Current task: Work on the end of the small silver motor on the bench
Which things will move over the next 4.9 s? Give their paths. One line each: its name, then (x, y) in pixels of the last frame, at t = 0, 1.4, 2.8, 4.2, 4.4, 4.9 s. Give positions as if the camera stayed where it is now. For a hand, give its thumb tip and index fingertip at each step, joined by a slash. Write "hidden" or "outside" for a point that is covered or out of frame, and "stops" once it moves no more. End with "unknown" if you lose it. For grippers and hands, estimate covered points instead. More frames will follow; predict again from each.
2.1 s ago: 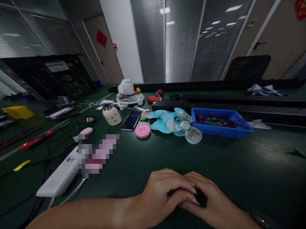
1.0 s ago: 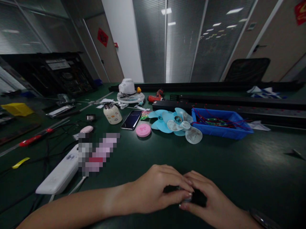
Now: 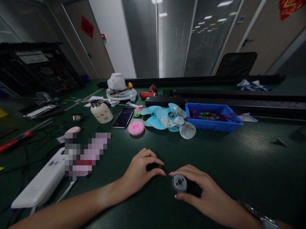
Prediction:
left hand: (165, 172)/(165, 165) (183, 186)/(189, 186) (164, 172)/(168, 163) (184, 191)/(188, 177) (184, 192)/(188, 170) (181, 182)/(182, 174)
right hand: (176, 200)/(169, 178) (176, 201)/(177, 190) (177, 204)/(171, 182) (177, 203)/(175, 187) (177, 204)/(175, 187) (178, 203)/(174, 185)

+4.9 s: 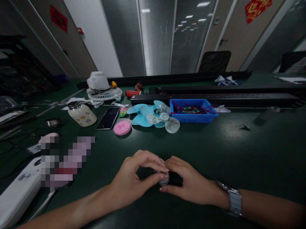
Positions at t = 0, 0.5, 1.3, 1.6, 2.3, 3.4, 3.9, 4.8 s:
left hand: (163, 173)/(163, 165) (150, 163)/(150, 151) (165, 176)/(167, 171) (164, 177)/(169, 170) (164, 178)/(168, 172) (154, 163)/(152, 160) (152, 161)/(153, 146) (161, 176)/(162, 172)

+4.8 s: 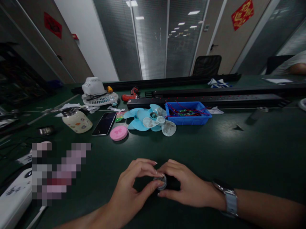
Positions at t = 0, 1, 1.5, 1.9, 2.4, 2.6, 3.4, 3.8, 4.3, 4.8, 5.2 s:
left hand: (158, 181)/(159, 177) (159, 177)/(160, 177) (160, 182)/(162, 175) (161, 182)/(164, 177) (161, 182)/(162, 178) (159, 180)/(161, 178) (146, 160)/(145, 152) (153, 168)/(148, 166) (161, 181)/(158, 177) (159, 181)/(161, 176) (160, 184)/(165, 178)

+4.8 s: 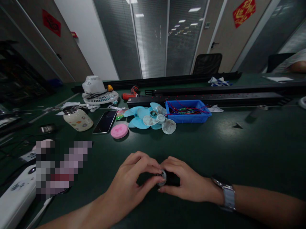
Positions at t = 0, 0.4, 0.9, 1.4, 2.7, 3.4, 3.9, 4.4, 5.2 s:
left hand: (160, 176)/(161, 172) (160, 179)/(165, 174) (160, 178)/(165, 171) (159, 177)/(166, 169) (160, 178)/(164, 174) (160, 178)/(166, 174) (160, 179)/(165, 175) (159, 178)/(165, 176) (150, 162)/(153, 159)

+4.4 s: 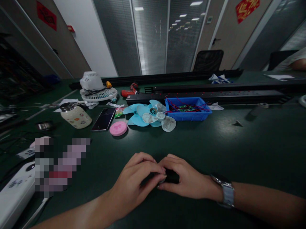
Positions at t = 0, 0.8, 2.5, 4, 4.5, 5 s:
left hand: (159, 176)/(165, 174) (150, 159)/(153, 157) (151, 157)/(150, 148) (153, 151)/(150, 146) (150, 154)/(146, 149) (146, 158)/(146, 154)

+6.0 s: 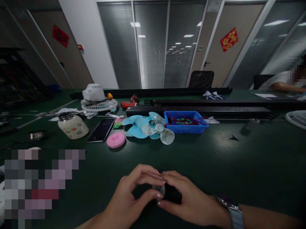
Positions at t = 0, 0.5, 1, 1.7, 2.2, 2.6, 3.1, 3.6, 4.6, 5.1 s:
left hand: (159, 190)/(162, 184) (160, 191)/(161, 184) (157, 188)/(163, 182) (159, 187)/(160, 182) (159, 192)/(163, 162) (158, 187)/(159, 187) (146, 173)/(139, 168) (145, 176)/(145, 167) (160, 190)/(159, 176) (163, 202)/(164, 178)
right hand: (160, 210)/(152, 187) (161, 209)/(153, 186) (160, 210)/(154, 190) (160, 212)/(157, 195) (159, 215)/(156, 190) (160, 214)/(157, 193) (162, 209)/(155, 186) (163, 204)/(155, 182) (166, 194)/(161, 179) (163, 188)/(157, 184)

